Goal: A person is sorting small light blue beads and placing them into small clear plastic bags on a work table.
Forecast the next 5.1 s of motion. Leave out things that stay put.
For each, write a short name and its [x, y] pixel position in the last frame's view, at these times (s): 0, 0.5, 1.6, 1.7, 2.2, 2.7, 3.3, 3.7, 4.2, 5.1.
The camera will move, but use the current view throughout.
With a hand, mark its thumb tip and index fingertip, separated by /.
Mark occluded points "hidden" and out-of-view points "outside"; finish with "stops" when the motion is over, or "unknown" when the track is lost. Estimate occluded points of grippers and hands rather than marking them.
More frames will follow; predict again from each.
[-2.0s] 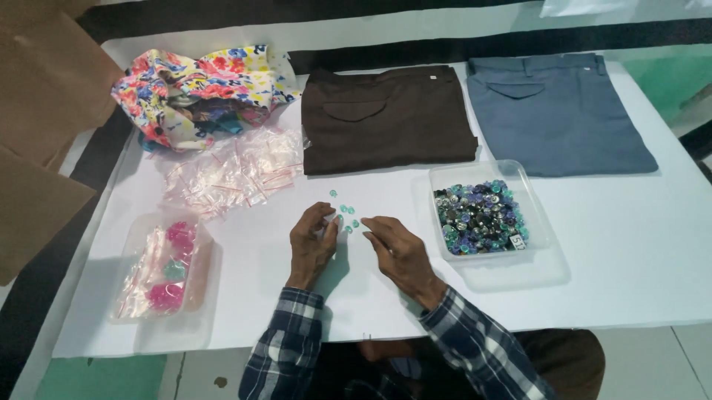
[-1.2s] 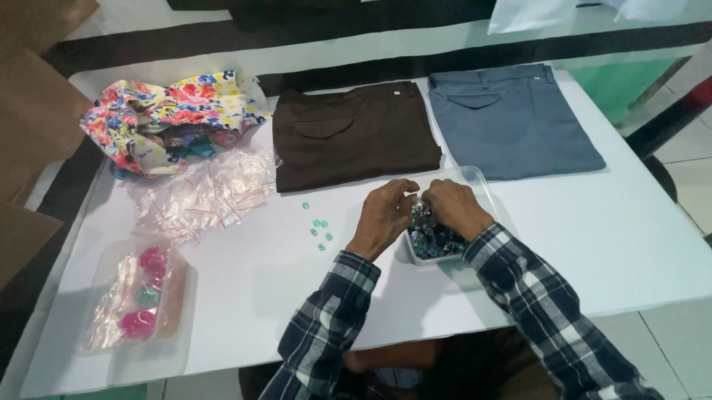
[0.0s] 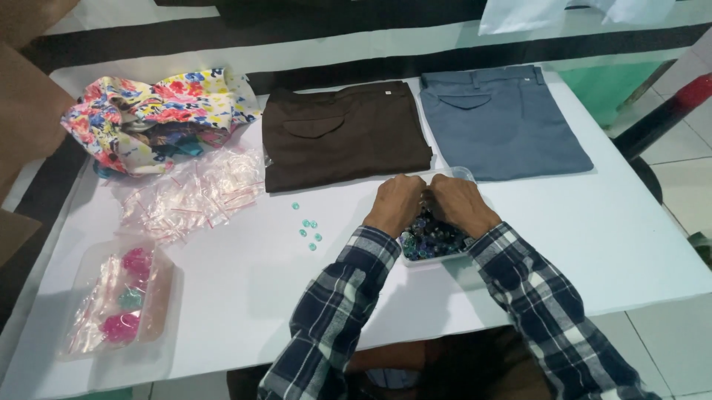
light blue bead: hidden hidden hidden hidden [427, 200] [343, 258] [372, 262] [425, 249] [445, 196] [439, 197]
purple bead: hidden hidden hidden hidden hidden [314, 262] [358, 266] [413, 252] [430, 199] hidden
left hand: [413, 197]/[419, 194] [407, 198]/[410, 194] [415, 199]/[417, 202] [415, 191]/[420, 193] [417, 208]/[424, 196] [317, 268]/[313, 252] [359, 272]/[353, 255] [413, 262]/[407, 241] [427, 211]/[431, 199] [416, 198]/[416, 203]
right hand: [433, 196]/[438, 192] [434, 199]/[426, 198] [446, 198]/[440, 188] [446, 198]/[441, 185] [428, 208]/[426, 193] [339, 265]/[341, 246] [369, 269]/[373, 251] [419, 259]/[428, 242] [453, 204]/[447, 192] [441, 205]/[442, 202]

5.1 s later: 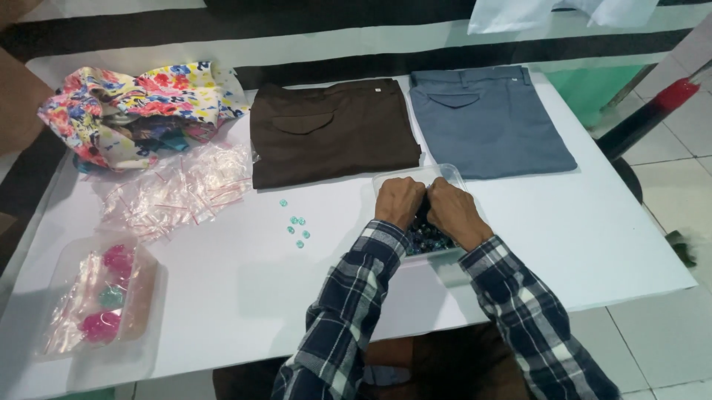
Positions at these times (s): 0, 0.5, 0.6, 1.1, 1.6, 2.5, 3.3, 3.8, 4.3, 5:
small clear zip bag: hidden hidden hidden hidden hidden hidden hidden hidden [222, 171] [201, 176]
bunch of light blue beads: [296, 224] [296, 224] [296, 224] [296, 224] [296, 224] [293, 228] [284, 234] [282, 237] stops
light blue bead: [432, 192] [429, 193] [428, 193] [350, 243] [301, 244] [305, 242] hidden hidden hidden hidden
left hand: [408, 195]/[408, 199] [420, 183]/[422, 177] [417, 185]/[421, 179] [328, 241]/[330, 231] [289, 250]/[286, 244] [275, 209]/[286, 208] [274, 217]/[285, 218] [260, 205]/[262, 200] [239, 185]/[238, 177] [187, 194]/[191, 184]
right hand: [433, 201]/[434, 198] [433, 197]/[430, 171] [427, 200]/[427, 172] [344, 251]/[340, 239] [298, 244]/[299, 232] [295, 211]/[289, 209] [289, 242]/[290, 223] [284, 244]/[290, 222] [285, 244]/[293, 222] [283, 236]/[286, 213]

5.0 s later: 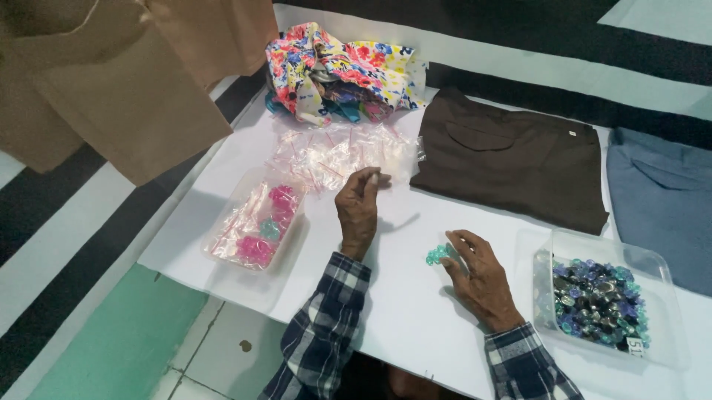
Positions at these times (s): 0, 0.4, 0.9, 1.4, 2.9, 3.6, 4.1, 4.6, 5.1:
small clear zip bag: [394, 166] [440, 244] [431, 246] [408, 242] [438, 311] [398, 283] [400, 272] [412, 278] [414, 272]
left hand: [375, 177]/[381, 169] [410, 241]/[418, 232] [410, 259]/[410, 258] [411, 271]/[416, 258] [432, 328]/[448, 307] [386, 279]/[396, 270] [389, 272]/[399, 262] [403, 269]/[413, 255] [406, 266]/[415, 252]
right hand: [442, 256]/[447, 232] [459, 250]/[454, 240] [458, 253]/[478, 232] [418, 275]/[417, 261] [451, 312]/[438, 304] [479, 277]/[477, 259] [456, 264]/[454, 254] [458, 268]/[456, 252] [437, 255]/[427, 237]

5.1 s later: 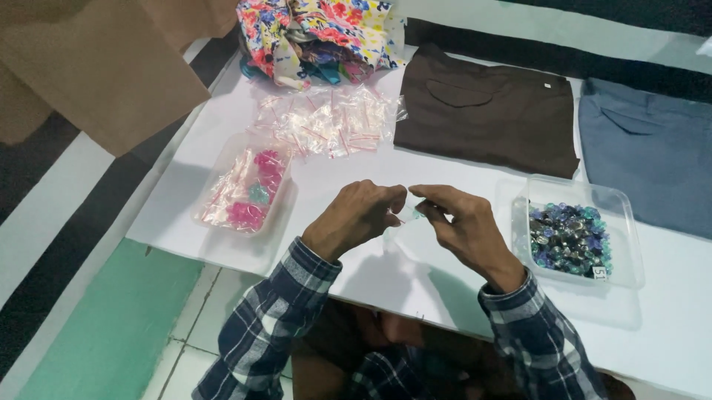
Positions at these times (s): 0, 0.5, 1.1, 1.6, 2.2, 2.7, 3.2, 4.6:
small clear zip bag: [400, 228] [393, 221] [403, 222] [392, 220] [399, 219] [407, 218] [412, 212] [374, 207]
bunch of light blue beads: [418, 213] [418, 213] [418, 213] [418, 213] [433, 215] [420, 197] [404, 224] [377, 217]
left hand: [393, 223]/[401, 209] [382, 219]/[392, 206] [395, 219]/[403, 206] [388, 216]/[394, 203] [396, 216]/[404, 202] [403, 214]/[411, 200] [400, 214]/[408, 200] [366, 189]/[370, 182]
right hand: [422, 209]/[412, 192] [439, 221]/[428, 207] [444, 214]/[438, 200] [429, 213]/[427, 195] [434, 219]/[431, 209] [420, 204]/[417, 187] [435, 195]/[424, 178] [387, 222]/[386, 201]

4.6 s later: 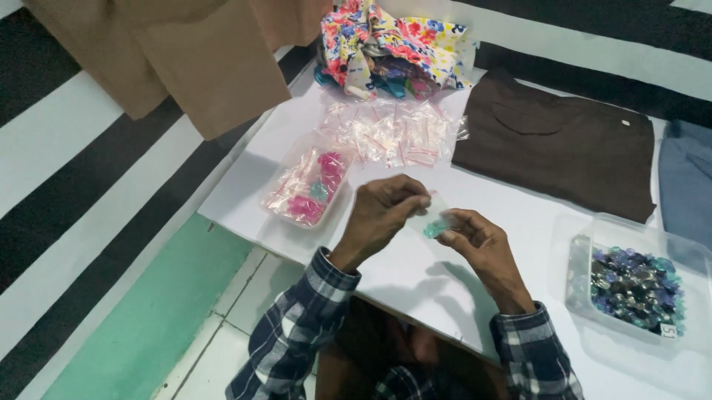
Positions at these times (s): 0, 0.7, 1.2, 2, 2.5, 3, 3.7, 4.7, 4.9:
small clear zip bag: [432, 218] [321, 158] [327, 160] [328, 169] stops
bunch of light blue beads: [435, 228] [327, 163] [331, 160] [331, 171] stops
left hand: [429, 199]/[434, 193] [307, 141]/[302, 135] [321, 148]/[308, 136] [319, 141]/[311, 137] [521, 215]/[528, 206] [605, 252]/[614, 251] [603, 249]/[604, 254] [609, 247]/[615, 247] [611, 247]/[614, 247]
right hand: [442, 235]/[443, 214] [332, 176]/[336, 159] [327, 182]/[335, 162] [341, 189]/[347, 163] [575, 235]/[571, 228] [620, 271]/[610, 268] [653, 285]/[637, 283] [647, 263]/[635, 258] [632, 264]/[627, 262]

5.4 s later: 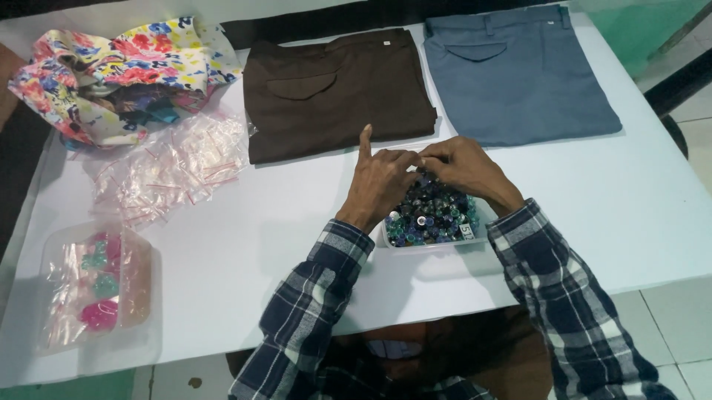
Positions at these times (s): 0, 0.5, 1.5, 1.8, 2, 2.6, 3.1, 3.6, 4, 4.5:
left hand: [415, 175]/[418, 161] [407, 174]/[413, 165] [409, 181]/[413, 168] [408, 180]/[413, 167] [408, 179]/[414, 168] [411, 182]/[416, 174] [406, 185]/[413, 179] [407, 187]/[412, 178] [410, 183]/[415, 172] [397, 175]/[397, 171]
right hand: [420, 162]/[408, 163] [445, 180]/[436, 167] [416, 170]/[410, 166] [425, 150]/[412, 162] [421, 169]/[412, 162] [417, 180]/[414, 167] [432, 190]/[424, 181] [422, 187]/[414, 180] [421, 179]/[412, 185] [403, 174]/[392, 171]

